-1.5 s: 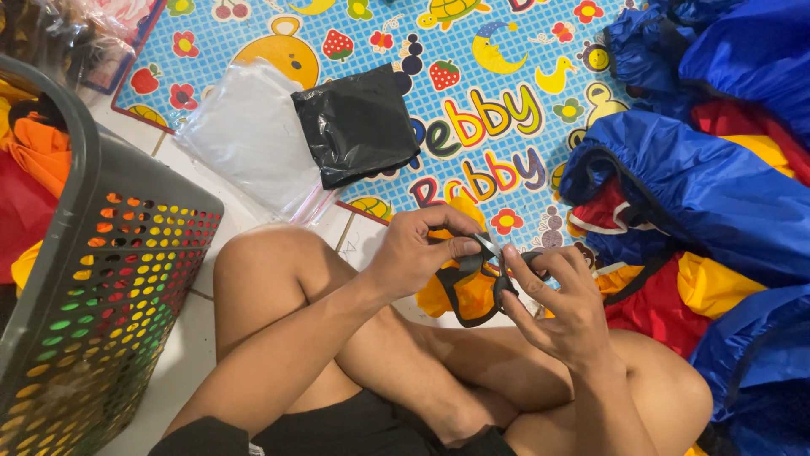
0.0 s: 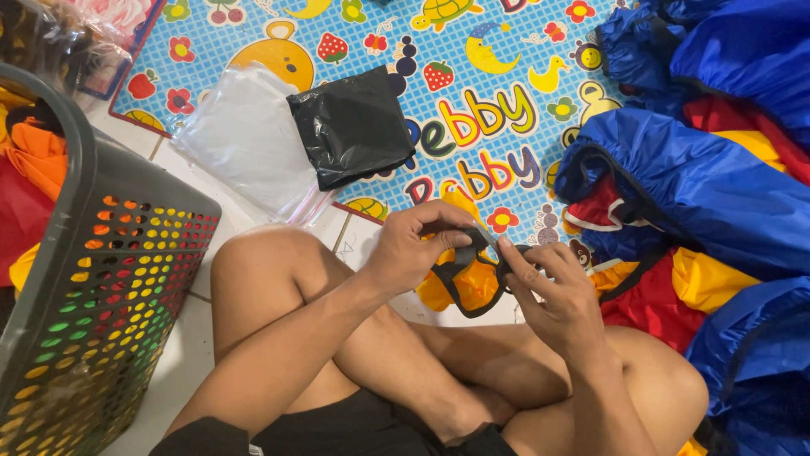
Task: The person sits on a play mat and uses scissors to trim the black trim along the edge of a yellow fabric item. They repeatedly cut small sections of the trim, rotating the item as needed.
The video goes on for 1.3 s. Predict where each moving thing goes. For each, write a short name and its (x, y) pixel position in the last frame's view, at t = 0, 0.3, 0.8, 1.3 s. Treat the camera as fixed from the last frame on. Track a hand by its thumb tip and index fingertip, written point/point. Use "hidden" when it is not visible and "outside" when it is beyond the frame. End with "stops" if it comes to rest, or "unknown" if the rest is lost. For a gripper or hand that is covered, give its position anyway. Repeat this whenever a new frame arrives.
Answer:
yellow fabric item with black trim: (462, 266) (450, 246) (396, 206) (434, 252)
black-handled scissors: (502, 261) (550, 237) (483, 297) (469, 301)
left hand: (468, 233)/(474, 225) (440, 195)/(442, 183) (376, 151)/(380, 144) (433, 191)/(434, 177)
right hand: (512, 268)/(499, 244) (548, 248)/(552, 210) (490, 311)/(481, 305) (480, 293)/(476, 285)

